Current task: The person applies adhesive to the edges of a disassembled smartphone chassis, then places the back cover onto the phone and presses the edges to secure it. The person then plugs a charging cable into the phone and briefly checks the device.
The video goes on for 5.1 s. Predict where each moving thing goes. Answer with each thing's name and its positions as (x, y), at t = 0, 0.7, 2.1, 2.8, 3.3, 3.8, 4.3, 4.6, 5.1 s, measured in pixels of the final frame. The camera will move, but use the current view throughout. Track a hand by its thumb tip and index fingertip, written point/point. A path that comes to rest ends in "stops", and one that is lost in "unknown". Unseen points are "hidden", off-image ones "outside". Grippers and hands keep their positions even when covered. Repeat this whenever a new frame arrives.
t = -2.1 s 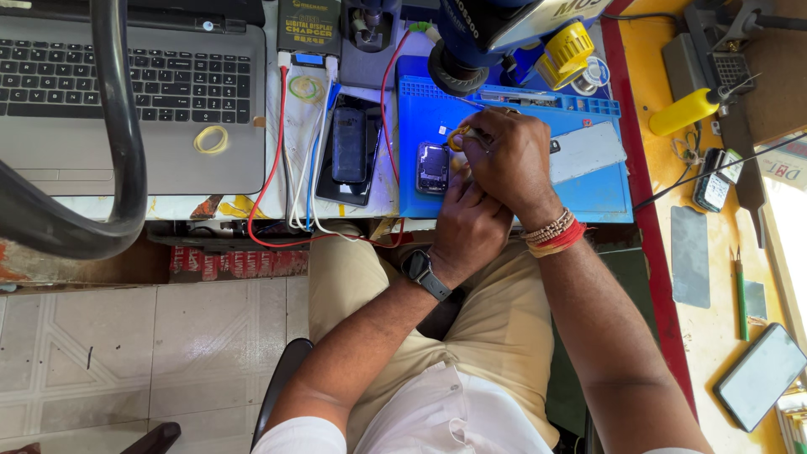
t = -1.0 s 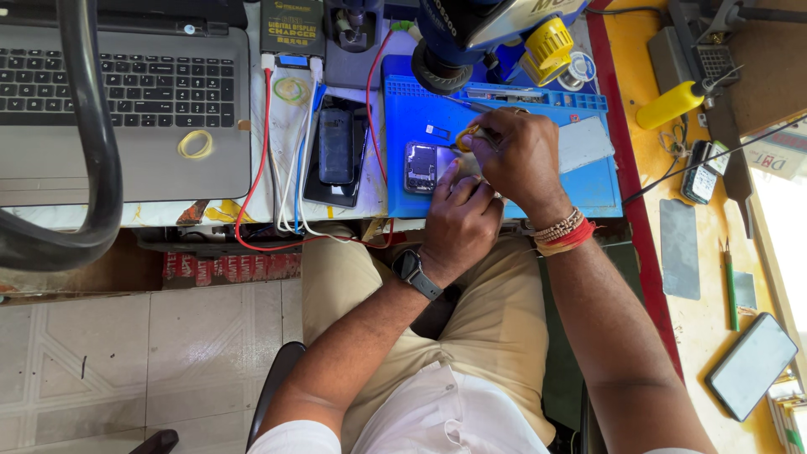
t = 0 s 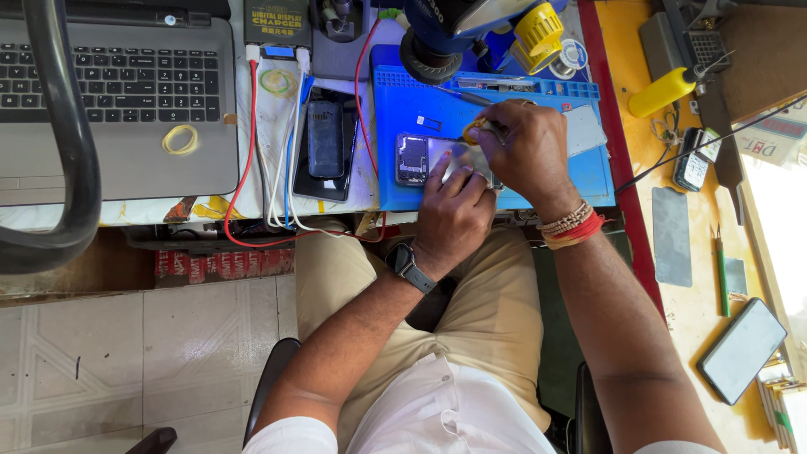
yellow glue tube: (478, 131) (491, 131) (517, 135) (524, 140) (526, 148) (524, 159) (526, 167) (528, 173) (528, 180)
right hand: (474, 132)/(482, 119) (487, 134)/(494, 122) (511, 136)/(518, 127) (517, 139)/(526, 130) (519, 150)/(528, 143) (520, 159)/(529, 153) (523, 165)/(530, 161) (523, 172)/(533, 168) (526, 181)/(534, 175)

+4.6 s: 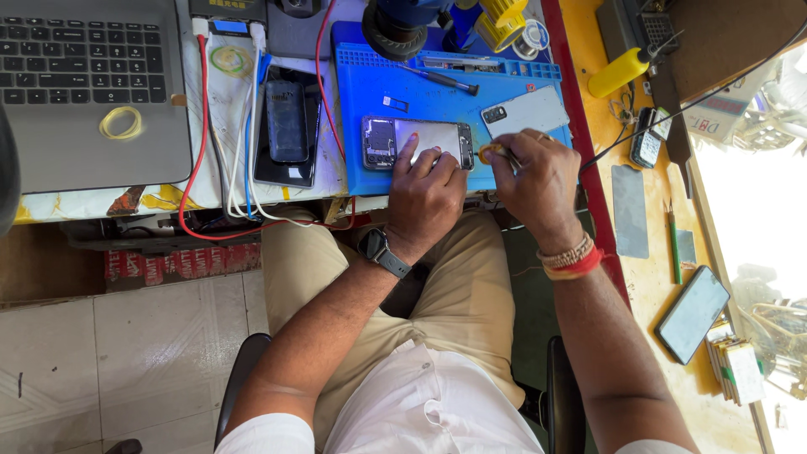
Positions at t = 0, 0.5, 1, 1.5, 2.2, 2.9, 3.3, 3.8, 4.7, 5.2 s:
yellow glue tube: (493, 153) (494, 160) (493, 167) (485, 174) (462, 148) (393, 143) (392, 140) (389, 146) (386, 156) (390, 155)
left hand: (461, 173)/(455, 179) (460, 173)/(455, 180) (459, 173)/(455, 180) (459, 174)/(455, 179) (468, 190)/(458, 170) (467, 194)/(464, 165) (468, 193)/(464, 164) (468, 193)/(464, 155) (471, 186)/(463, 149) (462, 178)/(458, 145)
right hand: (488, 153)/(498, 148) (492, 160)/(499, 155) (492, 166)/(499, 161) (497, 164)/(498, 160) (464, 154)/(468, 136) (390, 146)/(397, 133) (390, 144)/(398, 130) (389, 150)/(393, 136) (391, 162)/(390, 147) (395, 158)/(390, 145)

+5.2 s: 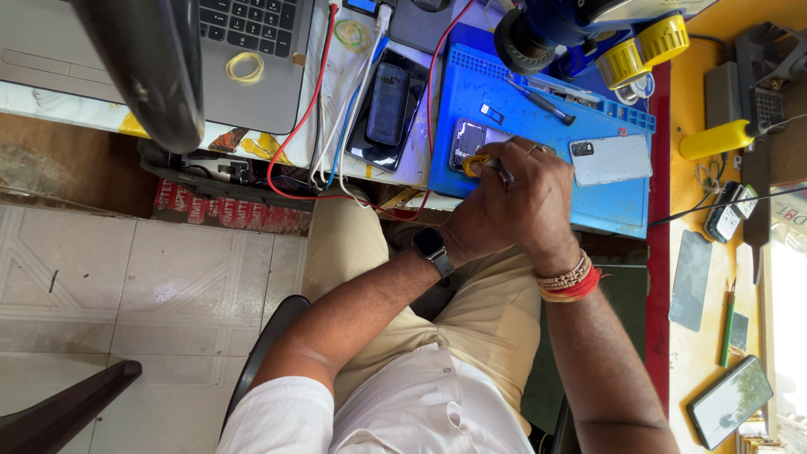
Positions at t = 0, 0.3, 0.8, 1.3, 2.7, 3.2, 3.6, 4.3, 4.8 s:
yellow glue tube: (480, 165) (484, 166) (492, 168) (498, 166) (514, 170) (524, 173) (529, 174) (542, 178) (550, 180)
left hand: (533, 205)/(540, 172) (536, 213)/(542, 190) (522, 213)/(530, 193) (523, 217)/(528, 196) (467, 148)/(485, 132) (463, 154)/(484, 133) (464, 159)/(486, 134) (466, 161)/(486, 136) (477, 175)/(488, 139)
right hand: (483, 169)/(484, 155) (487, 169)/(488, 156) (497, 172)/(499, 157) (502, 168)/(501, 157) (511, 172)/(516, 161) (523, 173)/(528, 165) (526, 176)/(532, 167) (540, 179)/(544, 172) (548, 180)/(556, 173)

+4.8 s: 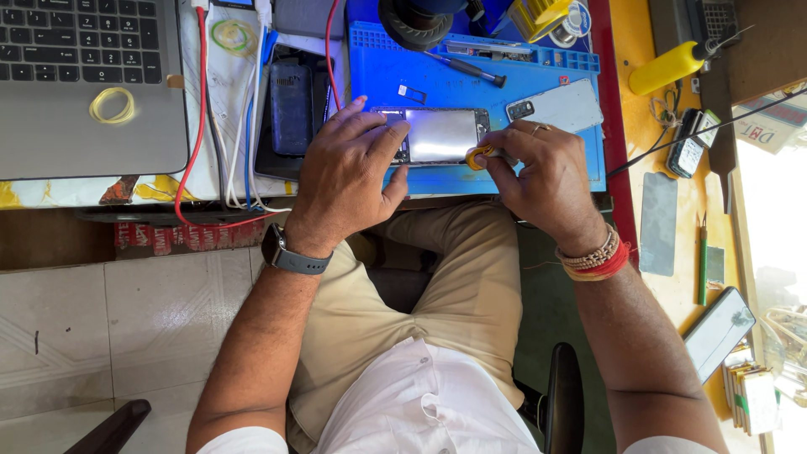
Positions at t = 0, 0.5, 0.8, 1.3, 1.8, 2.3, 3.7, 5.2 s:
yellow glue tube: (482, 156) (496, 157) (502, 155) (511, 155) (517, 156) (518, 147) (491, 138) (383, 93)
left hand: (404, 165)/(405, 124) (421, 165)/(411, 124) (420, 163)/(411, 120) (431, 177)/(412, 123) (428, 179)/(413, 124) (427, 182)/(412, 127) (415, 279)/(406, 256) (420, 197)/(416, 159)
right hand: (480, 157)/(486, 148) (491, 160)/(496, 149) (497, 159)/(503, 148) (505, 159)/(511, 149) (510, 159)/(518, 148) (517, 149)/(524, 138) (486, 147)/(493, 136) (406, 93)/(394, 82)

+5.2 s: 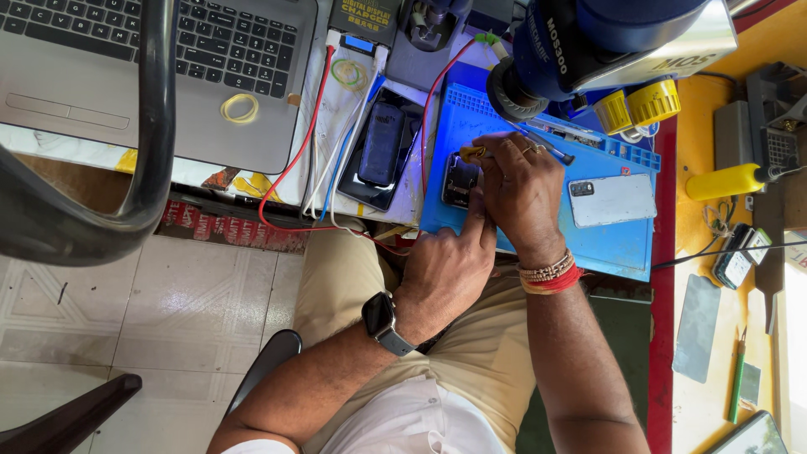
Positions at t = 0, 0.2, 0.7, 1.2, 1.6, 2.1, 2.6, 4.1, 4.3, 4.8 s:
yellow glue tube: (475, 153) (480, 160) (654, 273) (730, 364) (732, 355) (732, 374) stops
light blue phone back cover: (612, 201) (612, 201) (612, 201) (612, 201) (612, 201) (612, 201) (599, 213) (466, 311) (470, 316) (461, 311)
left hand: (473, 248)/(478, 212) (475, 251)/(480, 205) (510, 291)/(515, 238) (429, 351)/(443, 334) (415, 327)/(432, 319) (408, 327)/(421, 310) (414, 333)/(423, 306) (460, 333)/(461, 336) (463, 339)/(460, 343) (456, 336)/(447, 346)
right hand: (485, 154)/(478, 143) (491, 155)/(484, 147) (656, 273)/(678, 259) (721, 368)/(736, 372) (726, 356)/(751, 362) (632, 221)/(645, 167) (628, 242)/(633, 185) (545, 325)/(546, 322) (507, 339)/(511, 334) (508, 318)/(494, 324)

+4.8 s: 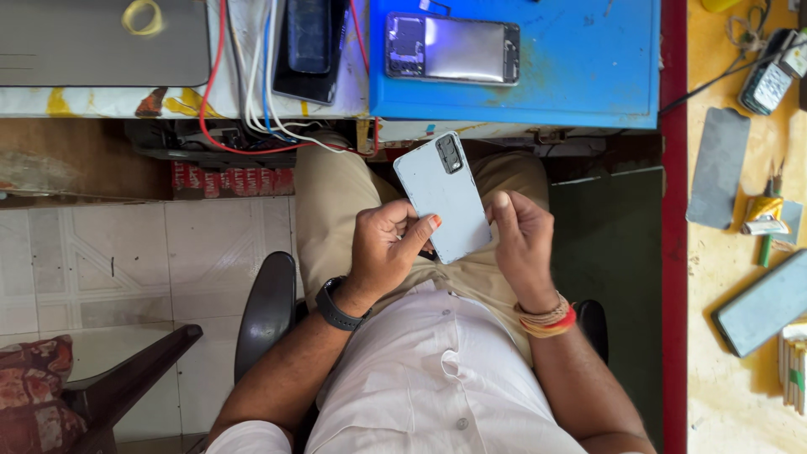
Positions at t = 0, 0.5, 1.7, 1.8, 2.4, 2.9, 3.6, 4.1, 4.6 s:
light blue phone back cover: (443, 197) (445, 197) (575, 31) (541, 33) (488, 47) (485, 50) (483, 51) (488, 56) (487, 56)
left hand: (435, 219)/(429, 232) (429, 200)/(427, 200) (418, 88)/outside (407, 82)/outside (408, 80)/outside (422, 83)/outside (432, 82)/outside stops
right hand: (495, 195)/(483, 206) (488, 228)/(450, 193) (570, 96)/(612, 35) (550, 94)/(576, 34) (511, 94)/(509, 51) (509, 97)/(505, 55) (516, 92)/(516, 50) (542, 107)/(550, 55) (545, 105)/(540, 74)

